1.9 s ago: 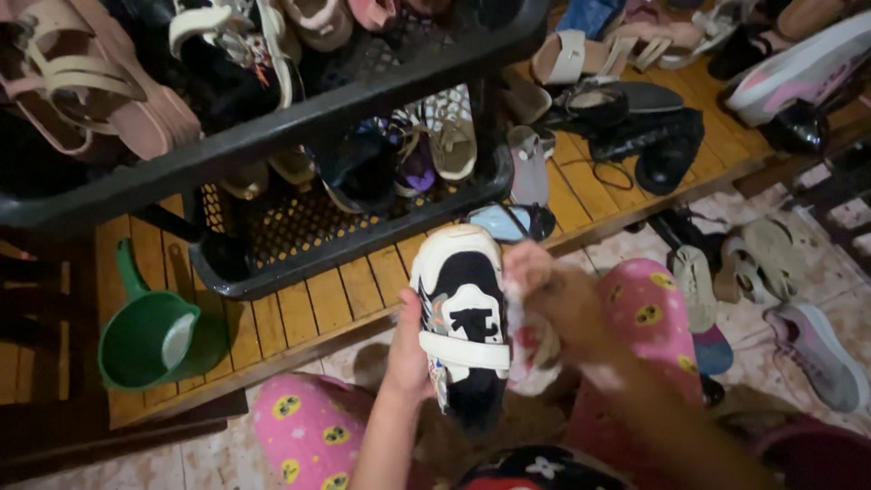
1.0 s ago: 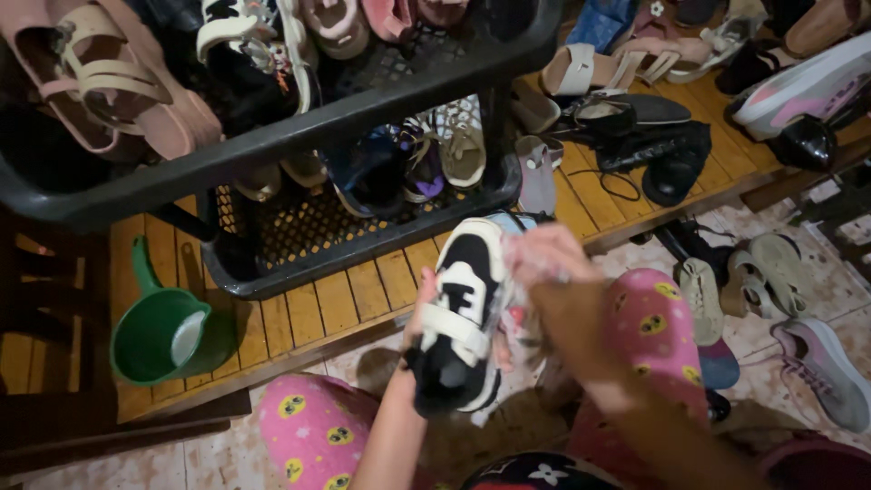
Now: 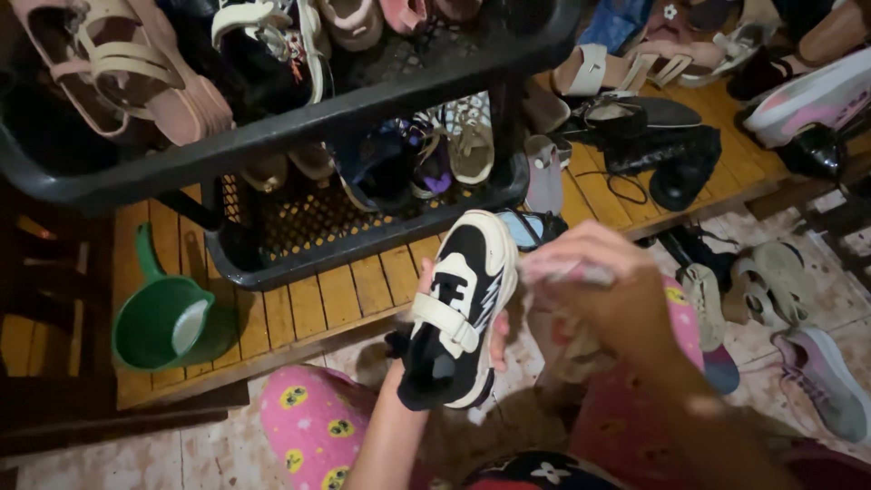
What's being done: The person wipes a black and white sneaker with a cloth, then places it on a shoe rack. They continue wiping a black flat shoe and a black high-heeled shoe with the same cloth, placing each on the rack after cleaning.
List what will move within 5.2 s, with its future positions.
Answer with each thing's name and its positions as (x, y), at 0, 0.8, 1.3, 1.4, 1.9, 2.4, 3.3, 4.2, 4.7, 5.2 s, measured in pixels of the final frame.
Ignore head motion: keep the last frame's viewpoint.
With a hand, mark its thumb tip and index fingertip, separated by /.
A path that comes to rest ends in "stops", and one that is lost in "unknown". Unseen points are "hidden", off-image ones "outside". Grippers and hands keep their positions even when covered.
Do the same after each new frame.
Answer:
black and white sneaker: (457, 310) (463, 323) (438, 292) (438, 273) (459, 229) (436, 236) (438, 220) (426, 238) (429, 244) (448, 280)
pink and white cloth: (561, 313) (540, 254) (510, 298) (506, 299) (500, 304) (488, 275) (496, 202) (472, 296) (477, 325) (478, 321)
left hand: (421, 256)/(501, 282) (434, 272)/(512, 305) (433, 274)/(482, 258) (422, 262)/(468, 246) (458, 216)/(468, 188) (424, 213)/(434, 186) (438, 203)/(446, 175) (411, 226)/(423, 198) (409, 226)/(424, 213) (419, 245)/(440, 231)
right hand: (531, 281)/(530, 265) (522, 223)/(518, 214) (498, 252)/(489, 234) (503, 262)/(482, 241) (486, 257)/(484, 241) (469, 250)/(470, 240) (489, 210)/(490, 184) (459, 251)/(455, 232) (449, 242)/(439, 224) (456, 200)/(451, 185)

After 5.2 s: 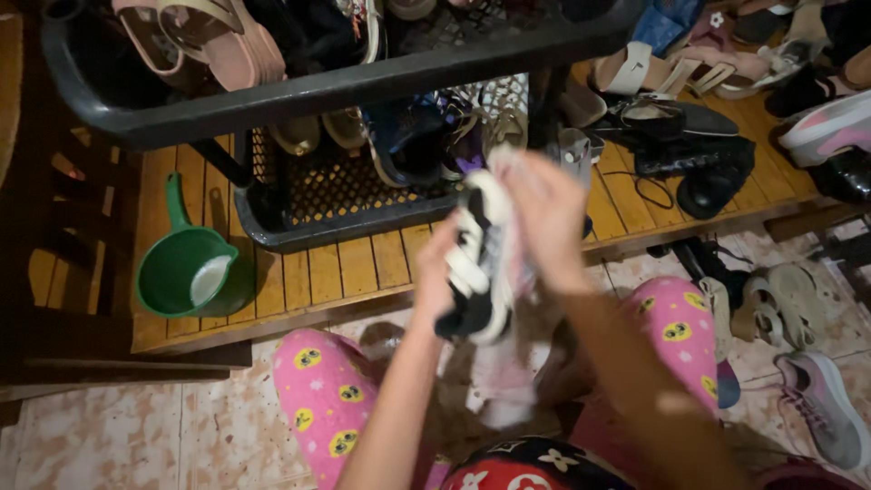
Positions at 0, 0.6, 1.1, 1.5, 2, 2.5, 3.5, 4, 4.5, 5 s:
black and white sneaker: (478, 259) (492, 231) (478, 227) (482, 228) (485, 240) (493, 249) (510, 265) (504, 260) (510, 266) (495, 242)
pink and white cloth: (509, 299) (539, 213) (532, 241) (528, 265) (541, 250) (551, 265) (563, 228) (563, 233) (564, 241) (547, 233)
left hand: (454, 221)/(475, 210) (462, 192)/(477, 180) (450, 186)/(458, 170) (449, 181)/(455, 160) (453, 193)/(456, 165) (463, 200)/(462, 170) (485, 217)/(485, 184) (475, 208)/(478, 181) (483, 223)/(481, 192) (458, 204)/(464, 181)
right hand: (502, 177)/(498, 162) (532, 136)/(531, 121) (527, 175)/(525, 154) (528, 197)/(526, 174) (544, 191)/(544, 169) (548, 201)/(546, 180) (534, 187)/(540, 172) (547, 183)/(552, 183) (541, 202)/(556, 196) (528, 198)/(536, 183)

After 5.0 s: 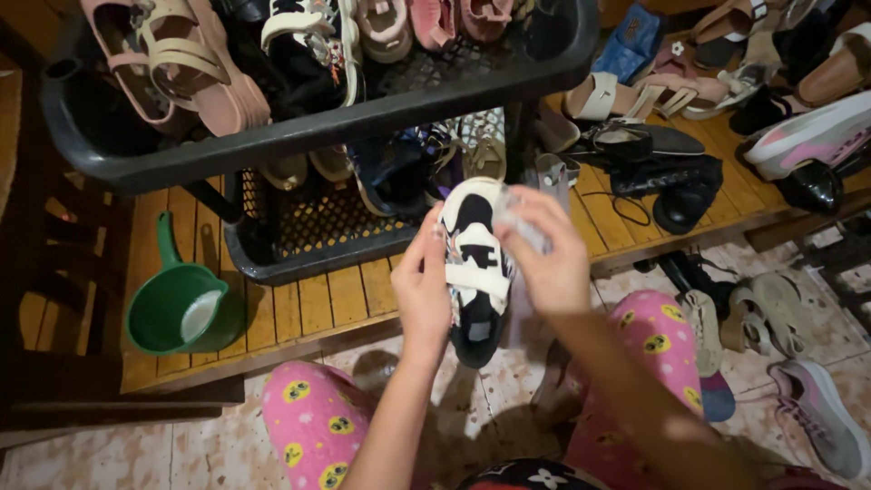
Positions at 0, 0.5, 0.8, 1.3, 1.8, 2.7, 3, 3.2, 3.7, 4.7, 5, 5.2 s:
black and white sneaker: (475, 269) (462, 262) (483, 267) (478, 278) (481, 275) (451, 261) (460, 257) (443, 238) (441, 245) (432, 221) (421, 232) (429, 244)
pink and white cloth: (521, 259) (492, 245) (505, 281) (533, 316) (530, 293) (495, 363) (515, 313) (482, 319) (487, 264) (500, 296) (487, 325) (487, 309)
left hand: (437, 234)/(442, 213) (433, 231)/(420, 199) (458, 233)/(449, 201) (447, 228)/(445, 206) (446, 230)/(450, 209) (445, 229)/(466, 217) (454, 230)/(473, 211) (436, 216)/(452, 194) (448, 219)/(453, 188) (373, 201)/(409, 180) (368, 219)/(405, 197) (380, 223)/(415, 204)
right hand: (502, 226)/(508, 212) (504, 262)/(490, 243) (513, 295)/(475, 273) (528, 283)/(528, 259) (528, 281)/(520, 261) (491, 337)/(487, 317) (498, 270)/(492, 249) (479, 310)/(472, 291) (471, 234)/(473, 215) (500, 252)/(502, 248) (485, 249)/(489, 249) (489, 239)/(492, 244)

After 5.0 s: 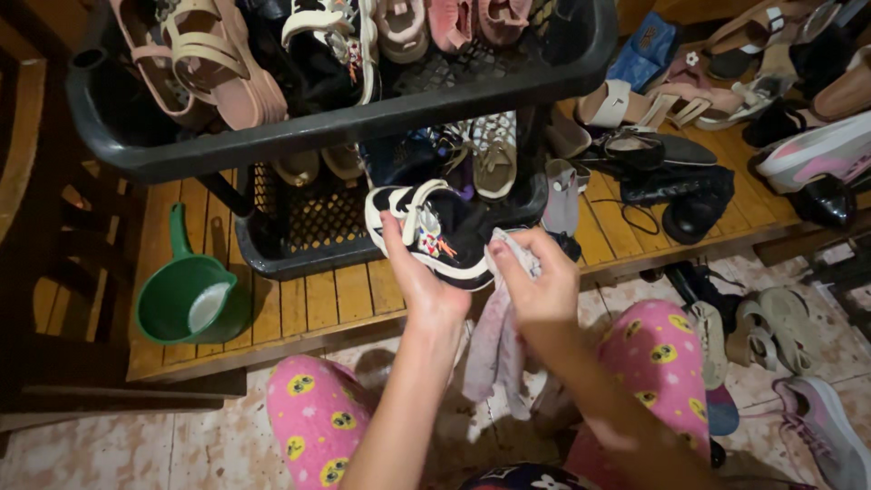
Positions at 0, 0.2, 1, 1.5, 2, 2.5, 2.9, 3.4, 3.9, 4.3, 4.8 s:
black and white sneaker: (435, 231) (442, 243) (455, 241) (459, 249) (460, 261) (457, 251) (439, 243) (431, 241) (444, 233) (392, 236) (401, 221)
pink and white cloth: (497, 327) (498, 311) (497, 291) (520, 278) (526, 276) (520, 296) (508, 283) (498, 319) (498, 304) (536, 210) (483, 268)
left hand: (384, 215)/(421, 196) (394, 220)/(431, 203) (399, 210)/(443, 201) (400, 210)/(449, 199) (415, 231)/(453, 219) (421, 225)/(451, 216) (401, 214)/(433, 208) (394, 218)/(425, 201) (428, 227)/(408, 213) (351, 226)/(366, 205) (377, 222)/(389, 205)
right hand: (498, 251)/(503, 251) (503, 241)/(506, 246) (493, 286)/(488, 275) (509, 266)/(509, 258) (525, 188)/(524, 171) (515, 226)/(512, 219) (511, 270)/(519, 243) (489, 280)/(493, 264) (489, 282)/(490, 268) (558, 246)/(547, 230) (480, 275)/(472, 254)

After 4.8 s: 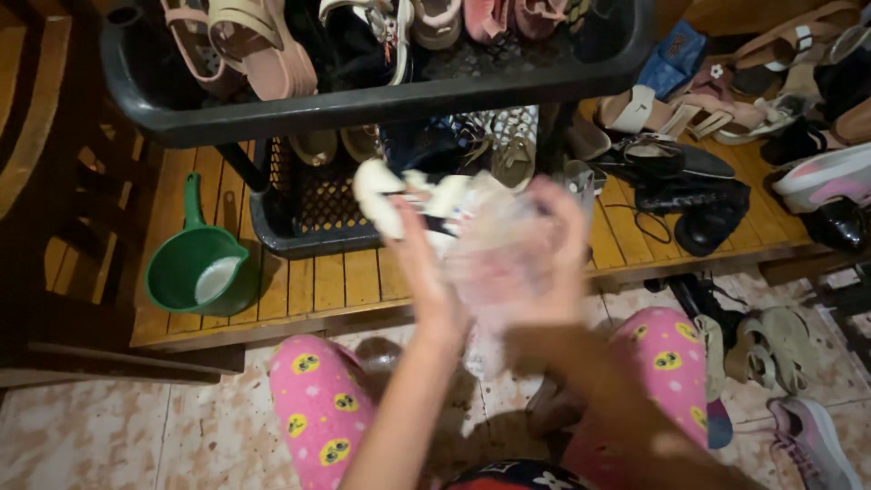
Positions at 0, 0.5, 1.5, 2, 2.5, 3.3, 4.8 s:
black and white sneaker: (419, 207) (406, 212) (468, 237) (503, 174) (537, 81) outside (327, 17)
pink and white cloth: (501, 259) (510, 289) (512, 294) (570, 292) (545, 270) (454, 128) (519, 162)
black and white sneaker: (366, 33) (366, 33) (366, 33) (366, 33) (366, 33) outside (397, 19)
left hand: (396, 205)/(406, 190) (366, 204)/(374, 182) (420, 225)/(458, 206) (452, 175)/(478, 152) (527, 161)/(474, 31) outside (494, 210)/(447, 154)
right hand: (497, 266)/(491, 244) (533, 284)/(538, 259) (506, 322)/(515, 305) (581, 250)/(562, 226) (532, 179)/(510, 135) (431, 7)/(452, 13) (557, 96)/(544, 66)

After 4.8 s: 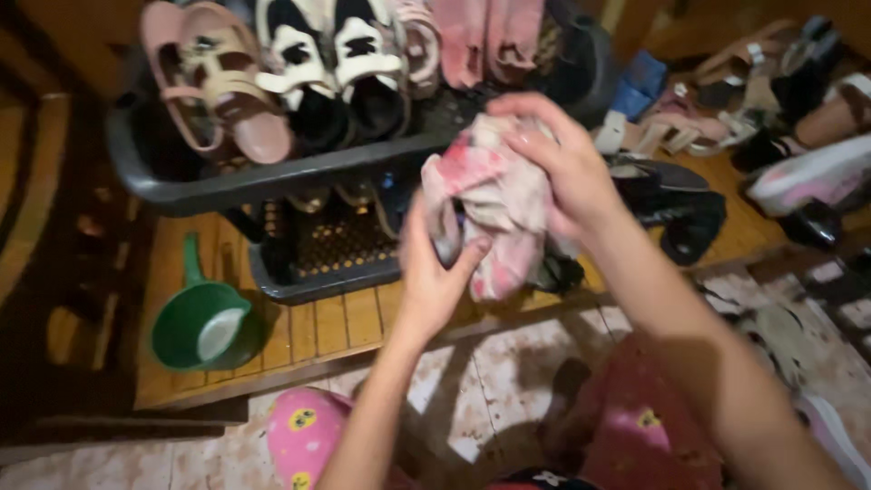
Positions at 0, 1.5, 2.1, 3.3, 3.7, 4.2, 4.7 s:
pink and white cloth: (490, 204) (590, 356) (563, 313) (528, 287) (528, 295) (544, 378) (563, 298)
black flat shoe with light blue insole: (551, 272) (600, 267) (530, 294) (488, 268) (490, 258) stops
left hand: (474, 250)/(424, 201) (597, 294)/(587, 288) (529, 305)/(542, 306) (466, 262)/(483, 264) (486, 268)/(487, 249) (468, 245)/(469, 230) (465, 270)/(480, 264)
right hand: (516, 144)/(502, 118) (609, 319)/(615, 304) (574, 286)/(558, 261) (519, 290)/(525, 273) (510, 271)/(518, 251) (582, 312)/(575, 306) (531, 304)/(516, 280)

